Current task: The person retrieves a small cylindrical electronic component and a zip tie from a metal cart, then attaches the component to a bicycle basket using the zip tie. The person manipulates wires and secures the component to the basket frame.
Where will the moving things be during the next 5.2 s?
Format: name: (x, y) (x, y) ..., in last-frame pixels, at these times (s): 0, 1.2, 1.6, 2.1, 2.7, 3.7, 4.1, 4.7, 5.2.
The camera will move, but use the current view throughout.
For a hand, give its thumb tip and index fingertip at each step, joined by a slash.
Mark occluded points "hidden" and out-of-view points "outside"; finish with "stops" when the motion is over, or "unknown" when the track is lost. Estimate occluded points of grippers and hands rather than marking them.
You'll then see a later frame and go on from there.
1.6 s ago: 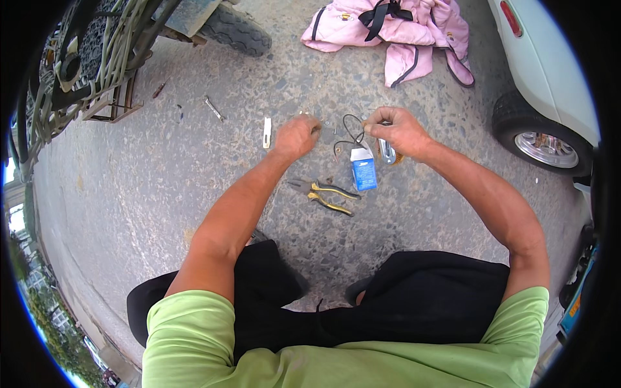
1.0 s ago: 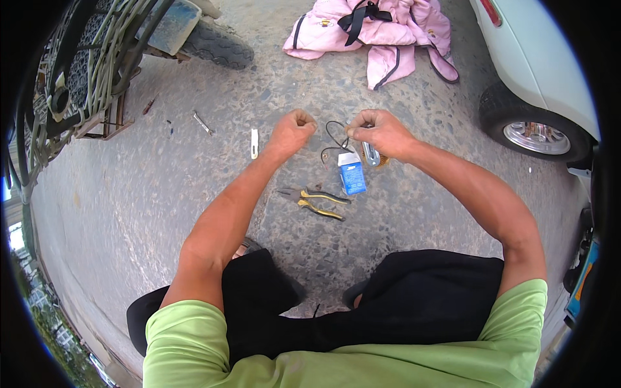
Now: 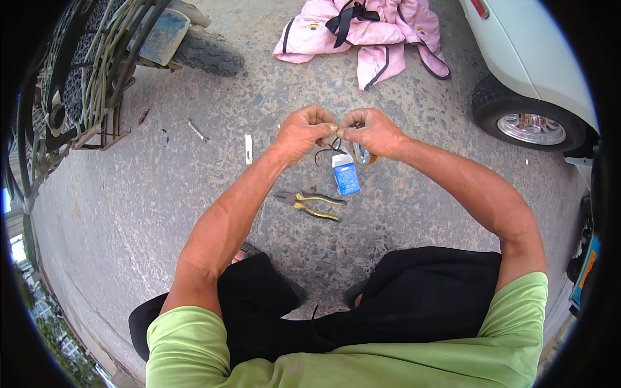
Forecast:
gold and silver LED lamp with bracket and cable: (363, 153) (364, 155) (365, 154) (371, 157) (366, 149) (358, 148) (356, 139) (331, 136) (156, 106)
small metal bolt: (337, 129) (335, 131) (336, 128) (338, 124) (340, 120) (334, 122) (329, 111) (254, 130) (117, 208)
left hand: (334, 128)/(332, 124) (332, 132)/(334, 128) (315, 122)/(316, 119) (313, 145)/(311, 139) (334, 121)/(335, 117) (332, 123)/(332, 115) (323, 115)/(322, 108) (245, 137)/(243, 127) (113, 210)/(93, 201)
right hand: (342, 135)/(343, 133) (341, 136)/(343, 136) (341, 135)/(342, 135) (347, 138)/(346, 137) (346, 124)/(349, 126) (341, 123)/(345, 126) (333, 111)/(334, 118) (282, 96)/(272, 84) unknown

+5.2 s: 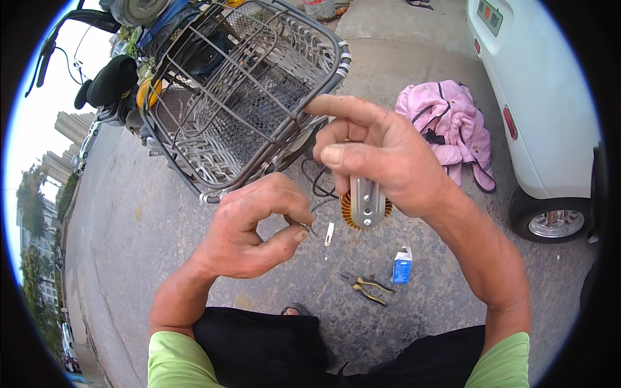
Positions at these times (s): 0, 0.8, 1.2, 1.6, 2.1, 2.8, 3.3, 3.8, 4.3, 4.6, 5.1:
gold and silver LED lamp with bracket and cable: (367, 204) (378, 198) (384, 175) (380, 166) (403, 152) (390, 169) (382, 186) (376, 191) stops
small metal bolt: (310, 230) (278, 210) (201, 172) hidden hidden hidden hidden hidden hidden hidden hidden
wire basket lid: (238, 97) (238, 97) (205, 58) (195, 62) (206, 82) (241, 78) stops
left hand: (298, 230)/(304, 221) (252, 212)/(257, 198) (196, 182)/(190, 159) (258, 173)/(258, 144) (296, 96)/(305, 90) (293, 99)/(293, 101) (286, 97)/(288, 99) (283, 96)/(288, 100) (282, 104)/(286, 103) (287, 104)/(287, 101) (277, 89)/(290, 104)
right hand: (329, 157)/(312, 115) (339, 126)/(303, 98) (326, 92)/(293, 34) (336, 82)/(306, 24) (396, 106)/(321, 55) (361, 138)/(347, 126) (357, 158)/(343, 151) (349, 165)/(338, 154) (350, 167)/(337, 159) (349, 169)/(335, 161) (347, 158)/(338, 156)

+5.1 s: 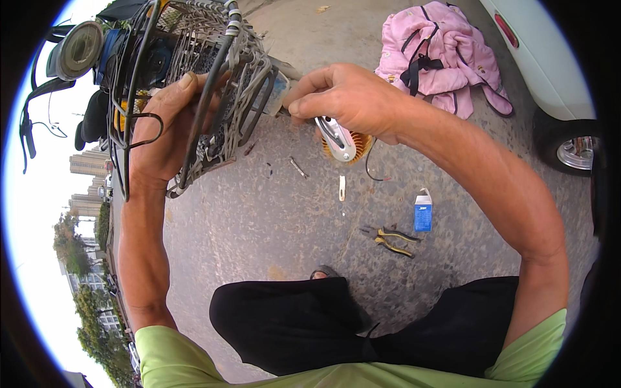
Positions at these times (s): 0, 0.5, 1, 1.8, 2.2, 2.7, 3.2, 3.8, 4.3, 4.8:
gold and silver LED lamp with bracket and cable: (343, 141) (283, 138) (286, 137) (278, 124) (274, 117) (255, 121) (250, 123) (250, 125) (242, 127) (247, 113)
left hand: (190, 75)/(220, 79) (199, 81)/(227, 78) (207, 86)/(228, 85) (213, 95)/(229, 88) (216, 95)/(230, 91) (218, 95)/(231, 93) (218, 92)/(229, 91) (217, 93)/(228, 87) (213, 94)/(229, 88) (213, 92)/(229, 82)
right hand: (295, 111)/(293, 110) (241, 92)/(251, 95) (243, 93)/(254, 93) (265, 83)/(263, 92) (254, 99)/(271, 72) (241, 106)/(255, 77) (237, 96)/(256, 75) (237, 84)/(255, 85) (230, 102)/(247, 81) (240, 139)/(262, 78)

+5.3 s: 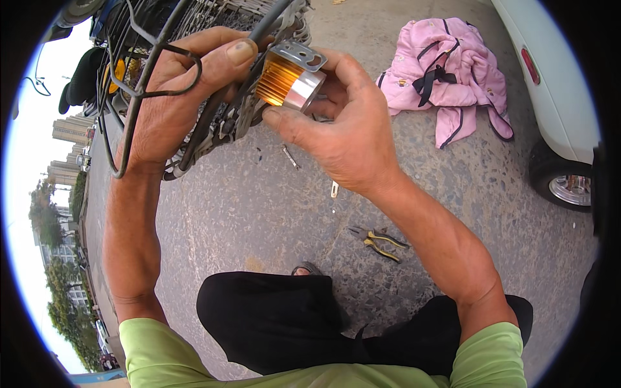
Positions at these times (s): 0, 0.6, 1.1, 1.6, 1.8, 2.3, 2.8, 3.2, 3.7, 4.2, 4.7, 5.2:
gold and silver LED lamp with bracket and cable: (290, 81) (291, 79) (308, 54) (319, 43) (312, 54) (305, 60) (310, 63) (311, 63) (319, 59) (314, 58) (304, 61) (301, 62)
left hand: (251, 43)/(257, 51) (250, 46)/(258, 44) (275, 16)/(274, 16) outside/(281, 1) outside outside outside outside outside (292, 12)/(277, 5) (285, 13)/(276, 7) (287, 14)/(273, 18)
right hand: (270, 119)/(299, 62) (274, 119)/(295, 62) (289, 92)/(307, 45) (308, 76)/(315, 31) (331, 76)/(318, 46) (373, 139)/(372, 140) (366, 191)/(367, 186) (364, 189)/(363, 187) (367, 175)/(371, 177) (367, 35)/(360, 46) (321, 27)/(309, 35) (315, 28)/(297, 34)

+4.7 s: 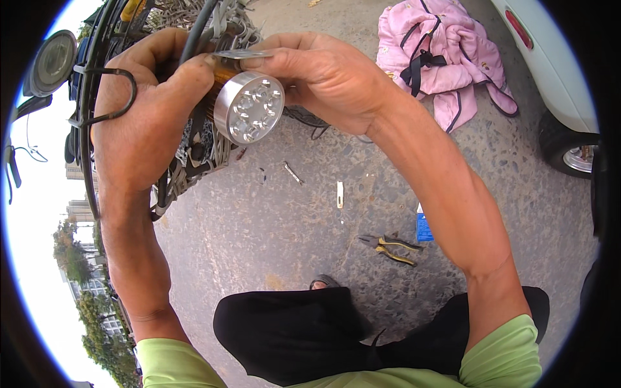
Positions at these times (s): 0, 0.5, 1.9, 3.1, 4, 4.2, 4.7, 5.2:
gold and silver LED lamp with bracket and cable: (244, 104) (242, 107) (242, 115) (244, 111) (238, 114) (241, 109) (234, 110) (231, 116)
left hand: (205, 65)/(205, 53) (206, 65)/(204, 67) (211, 72)/(201, 75) (214, 69)/(206, 66) (211, 73)/(204, 70) (212, 68)/(205, 68) (210, 70)/(203, 62) (201, 79)/(197, 66)
right hand: (248, 64)/(244, 73) (245, 66)/(235, 74) (240, 70)/(231, 75) (241, 68)/(231, 75) (230, 71)/(226, 77) (235, 68)/(229, 74) (231, 66)/(228, 72) (226, 78)/(224, 77)

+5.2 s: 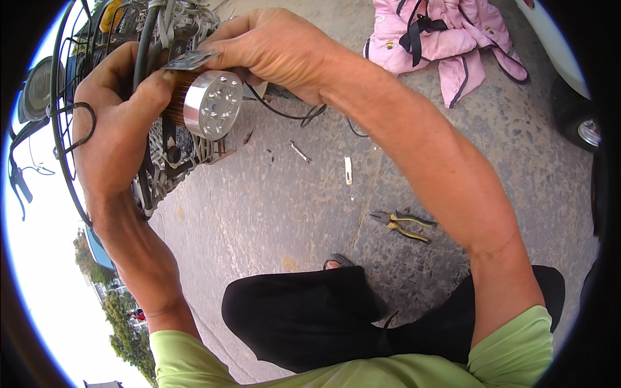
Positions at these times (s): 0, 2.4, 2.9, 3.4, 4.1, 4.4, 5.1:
right hand: (194, 67)/(197, 66) (389, 172)/(387, 170) (386, 169)/(382, 169) (359, 99)/(359, 98) (211, 50)/(198, 63) (205, 53)/(194, 64) (199, 54)/(194, 67)

